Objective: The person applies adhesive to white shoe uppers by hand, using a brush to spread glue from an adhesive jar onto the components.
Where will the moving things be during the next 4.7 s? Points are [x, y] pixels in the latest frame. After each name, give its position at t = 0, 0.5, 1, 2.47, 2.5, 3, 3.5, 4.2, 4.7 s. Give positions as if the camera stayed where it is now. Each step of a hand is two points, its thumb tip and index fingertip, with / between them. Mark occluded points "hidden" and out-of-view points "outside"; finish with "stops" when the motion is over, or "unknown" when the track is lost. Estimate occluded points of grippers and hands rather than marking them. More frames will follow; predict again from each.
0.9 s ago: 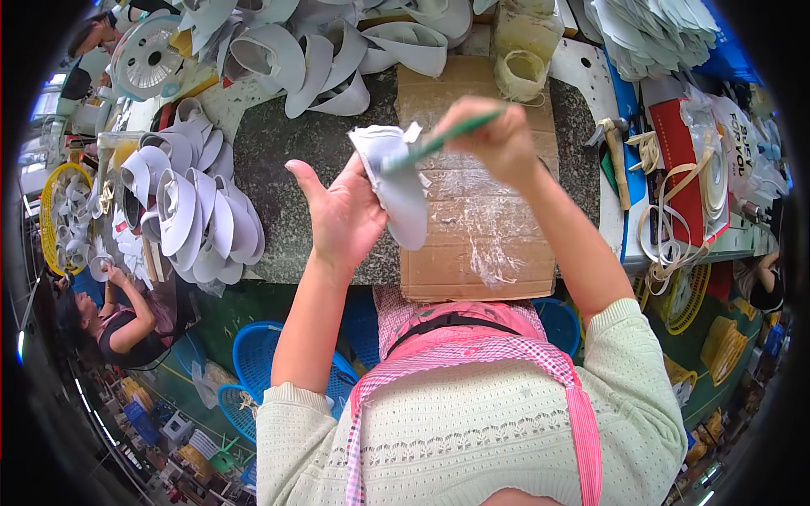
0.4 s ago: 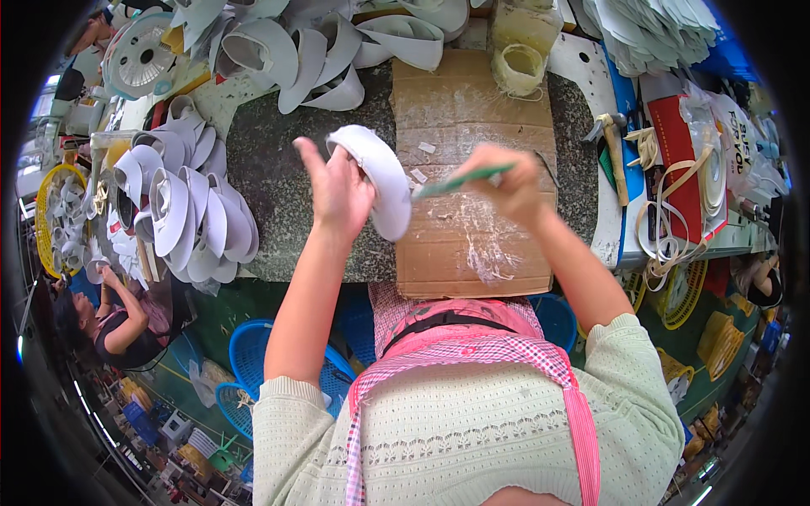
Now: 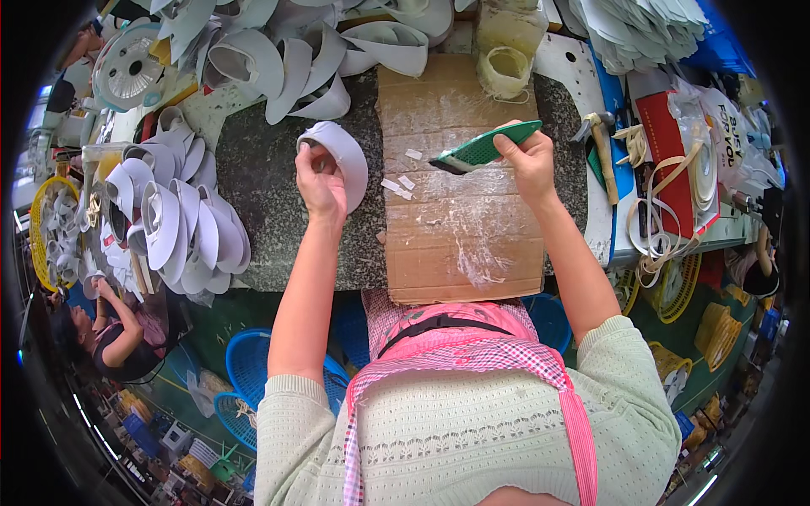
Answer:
white shoe upper: [338, 162] [290, 184] [299, 164] [390, 143] [392, 143] [394, 161] [408, 147] [415, 153] [380, 195]
green glue brush: [483, 148] [480, 152] [458, 166] [535, 61] [528, 66] [509, 75] [511, 124] [433, 163] [416, 220]
left hand: [303, 147]/[323, 144] [303, 205]/[299, 193] [288, 213]/[286, 201] [359, 160]/[349, 159] [361, 159]/[352, 157] [368, 169]/[358, 171] [379, 142]/[373, 136] [398, 155]/[391, 152] [359, 219]/[362, 226]
right hand: [493, 136]/[492, 138] [490, 139]/[490, 144] [473, 152]/[469, 154] [534, 56]/[536, 50] [529, 62]/[530, 55] [513, 70]/[515, 69] [517, 113]/[517, 114] [436, 157]/[433, 151] [419, 215]/[409, 209]

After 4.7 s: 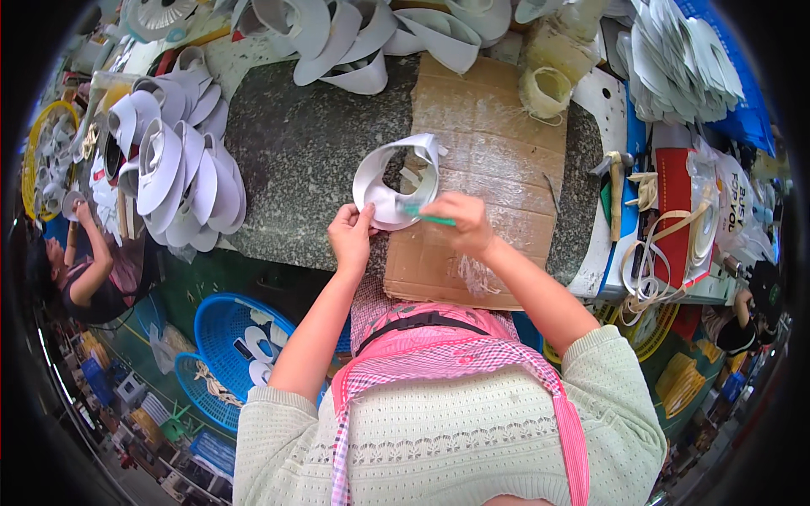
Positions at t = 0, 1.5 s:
white shoe upper: [395, 182] [437, 131]
green glue brush: [430, 216] [457, 128]
left hand: [368, 203]/[369, 209] [425, 112]/[415, 112]
right hand: [433, 212]/[426, 204] [459, 130]/[457, 122]

